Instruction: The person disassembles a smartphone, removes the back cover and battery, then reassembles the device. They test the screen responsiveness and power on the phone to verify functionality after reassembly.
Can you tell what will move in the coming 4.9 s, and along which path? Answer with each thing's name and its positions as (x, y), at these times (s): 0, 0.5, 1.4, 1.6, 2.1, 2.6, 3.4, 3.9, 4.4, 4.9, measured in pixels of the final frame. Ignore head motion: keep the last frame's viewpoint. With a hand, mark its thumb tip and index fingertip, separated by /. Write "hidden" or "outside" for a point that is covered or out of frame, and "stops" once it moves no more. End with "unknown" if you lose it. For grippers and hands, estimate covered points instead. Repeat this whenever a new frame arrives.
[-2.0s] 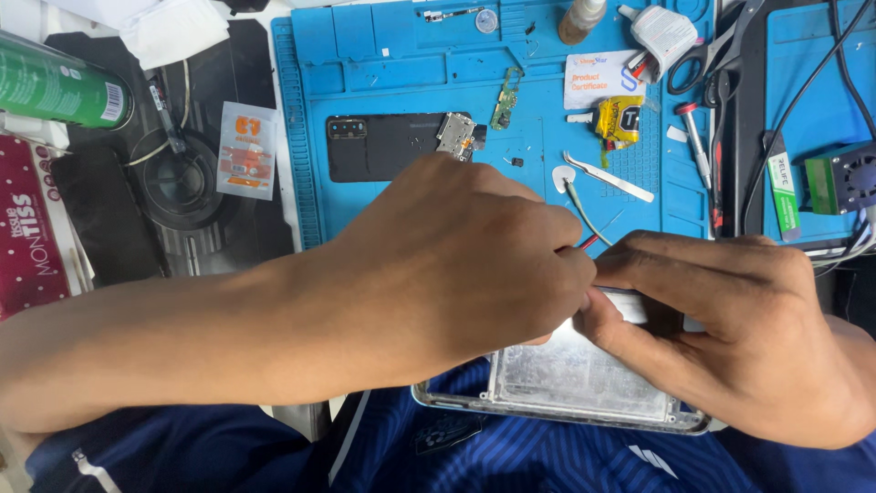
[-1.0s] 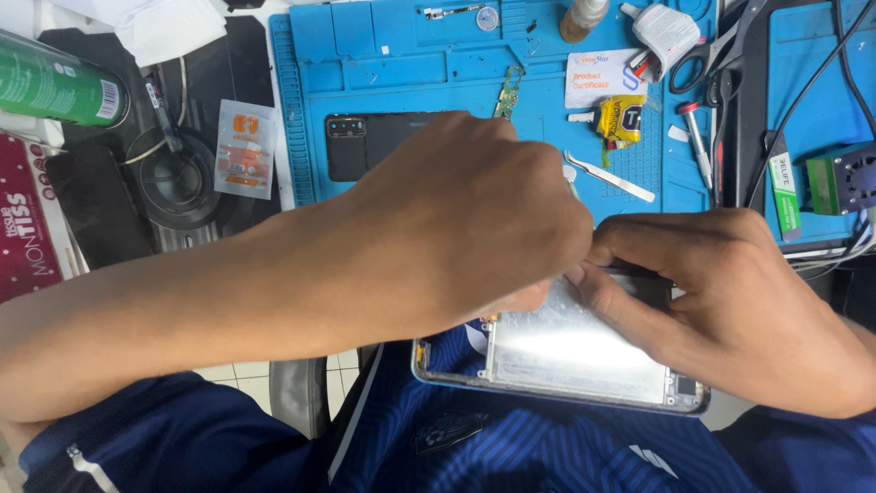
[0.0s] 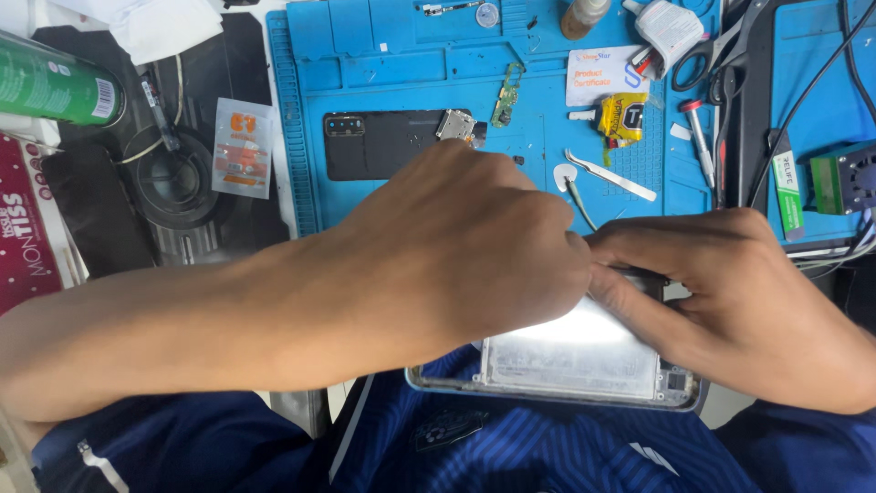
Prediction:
blue phone frame with silver plate: (558, 336) (569, 375) (585, 403) (578, 401) (579, 393) (590, 408) (592, 411) (596, 415) (595, 410) (570, 382)
left hand: (506, 265)/(484, 272) (515, 302)/(468, 294) (551, 323)/(525, 319) (544, 330)/(527, 319) (558, 323)/(526, 323) (558, 334)/(532, 333) (549, 335)/(547, 322) (549, 348)/(552, 331) (552, 336)/(552, 324) (559, 323)/(536, 313)
right hand: (596, 293)/(590, 259) (611, 306)/(584, 284) (622, 319)/(592, 302) (616, 326)/(590, 301) (628, 334)/(609, 300) (633, 333)/(613, 303) (639, 324)/(612, 306) (633, 335)/(593, 311) (640, 330)/(612, 305) (632, 330)/(615, 298)

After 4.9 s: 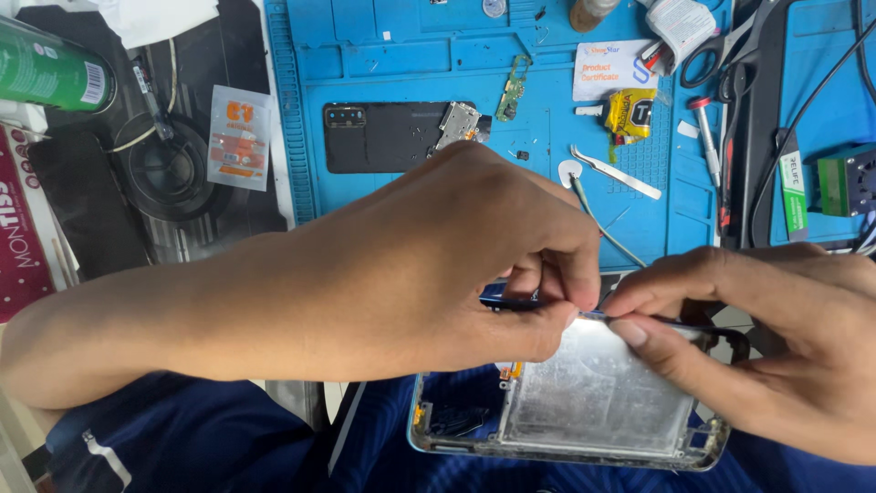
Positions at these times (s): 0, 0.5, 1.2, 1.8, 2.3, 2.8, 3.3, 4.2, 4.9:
blue phone frame with silver plate: (578, 386) (573, 363) (568, 345) (554, 358) (575, 366) (576, 376) (570, 363) (579, 358) (581, 360)
left hand: (572, 328)/(548, 317) (572, 319)/(548, 300) (505, 281)/(537, 268) (550, 306)/(513, 280) (573, 289)/(502, 297) (556, 292)/(515, 275) (542, 297)/(515, 286) (560, 277)/(535, 276) (566, 292)/(539, 285)
right hand: (638, 333)/(621, 300) (610, 325)/(613, 283) (612, 295)/(618, 255) (601, 318)/(605, 284) (605, 314)/(612, 275) (608, 301)/(606, 287) (620, 316)/(630, 290) (604, 303)/(615, 277) (604, 301)/(613, 284)

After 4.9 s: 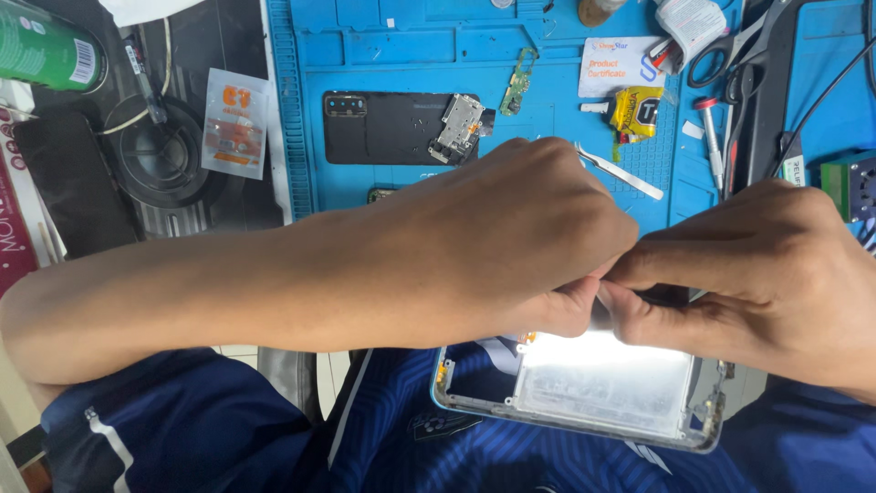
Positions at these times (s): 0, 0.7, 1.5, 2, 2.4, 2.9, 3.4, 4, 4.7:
blue phone frame with silver plate: (586, 362) (597, 366) (613, 381) (605, 378) (599, 371) (594, 360) (589, 348) (557, 320) (513, 270)
left hand: (575, 292)/(547, 283) (594, 289)/(550, 286) (595, 295)/(585, 285) (593, 300)/(576, 283) (583, 299)/(575, 278) (590, 294)/(568, 268) (581, 284)/(565, 258) (563, 260)/(542, 241) (482, 177)/(484, 170)
right hand: (610, 302)/(621, 285) (625, 306)/(633, 291) (643, 309)/(636, 291) (642, 302)/(632, 281) (646, 286)/(621, 266) (647, 281)/(621, 262) (652, 275)/(619, 252) (604, 278)/(604, 248) (543, 237)/(546, 222)

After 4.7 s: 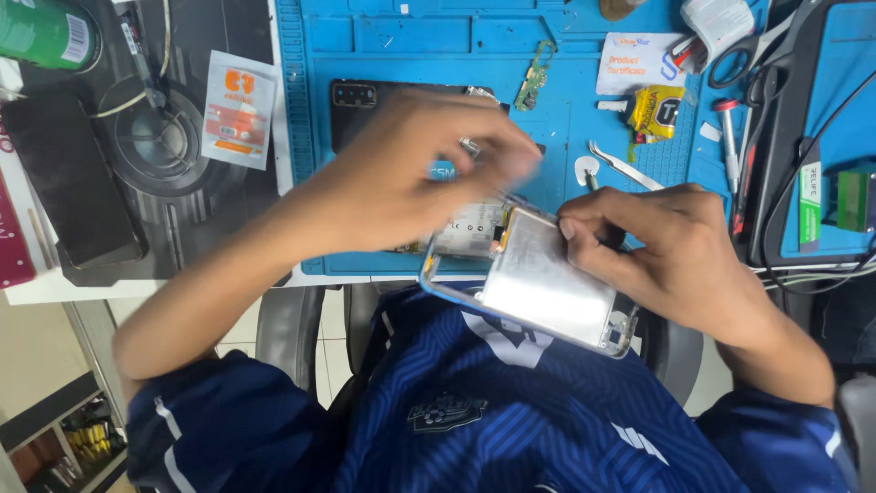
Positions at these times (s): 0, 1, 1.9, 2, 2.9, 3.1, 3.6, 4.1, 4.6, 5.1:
blue phone frame with silver plate: (534, 274) (499, 236) (512, 238) (514, 238) (517, 244) (520, 246) (512, 243) (375, 217) (310, 207) (344, 204)
phone screen assembly with battery: (463, 227) (463, 227) (463, 227) (463, 227) (463, 227) (463, 227) (463, 227) (463, 227) (452, 218) (564, 183)
left hand: (518, 180)/(514, 170) (510, 327)/(449, 166) (523, 330)/(489, 164) (526, 331)/(493, 165) (528, 336)/(499, 144) (533, 333)/(501, 144) (517, 331)/(494, 146) (391, 247)/(323, 111) (311, 221)/(251, 120) (344, 246)/(266, 107)
right hand: (567, 241)/(571, 225) (529, 226)/(520, 213) (526, 221)/(525, 215) (528, 223)/(524, 218) (529, 224)/(529, 221) (525, 229)/(530, 221) (533, 227)/(524, 223) (476, 254)/(481, 196) (464, 258)/(453, 189) (622, 190)/(569, 165)

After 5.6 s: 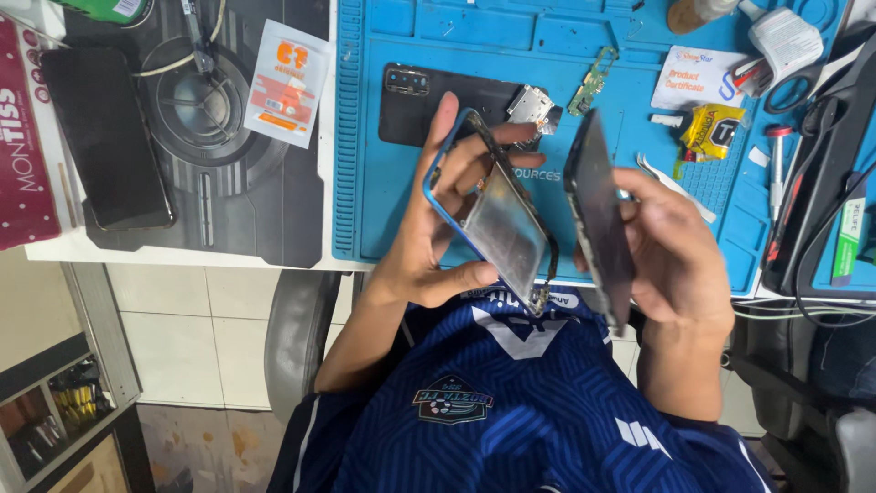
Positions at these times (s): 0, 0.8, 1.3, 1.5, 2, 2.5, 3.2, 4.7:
blue phone frame with silver plate: (491, 212) (513, 215) (527, 211) (528, 218) (528, 217) (534, 196) (529, 208) (533, 211)
phone screen assembly with battery: (600, 219) (654, 199) (590, 206) (564, 205) (552, 198) (553, 187) (595, 177) (557, 198)
left hand: (499, 272)/(445, 98) (535, 258)/(468, 122) (551, 266)/(481, 130) (553, 270)/(484, 136) (554, 270)/(485, 134) (567, 238)/(483, 114) (549, 258)/(491, 123) (557, 261)/(497, 125)
right hand: (659, 208)/(598, 180) (627, 235)/(604, 176) (586, 230)/(609, 199) (571, 230)/(592, 194) (553, 221)/(575, 186) (555, 247)/(575, 185) (621, 218)/(631, 185) (573, 239)/(581, 202)

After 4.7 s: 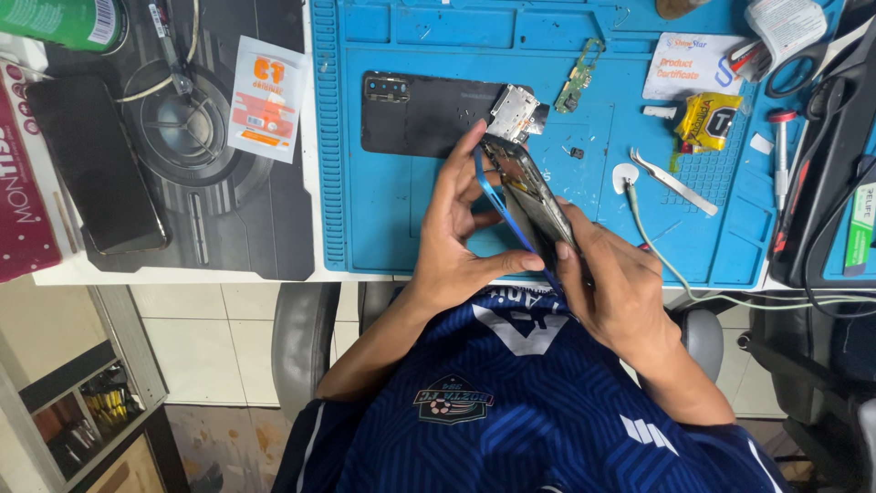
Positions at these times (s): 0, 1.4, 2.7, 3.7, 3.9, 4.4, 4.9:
blue phone frame with silver plate: (517, 216) (475, 201) (471, 245) (492, 247) (497, 246) (512, 245) (528, 249)
phone screen assembly with battery: (534, 208) (492, 205) (503, 241) (522, 240) (524, 239) (530, 235) (550, 227)
metal motherboard cover with black sheet: (516, 115) (516, 115) (595, 121) (545, 190) (543, 189) (550, 180) (564, 181)
left hand: (545, 266)/(476, 131) (518, 222)/(434, 128) (490, 267)/(457, 163) (515, 286)/(474, 162) (523, 286)/(477, 161) (542, 293)/(481, 162) (561, 303)/(486, 170)
right hand: (562, 241)/(567, 205) (502, 275)/(517, 189) (627, 146)/(631, 127) (568, 197)/(573, 197) (563, 210)/(572, 204) (578, 196)/(569, 186) (517, 209)/(541, 130)

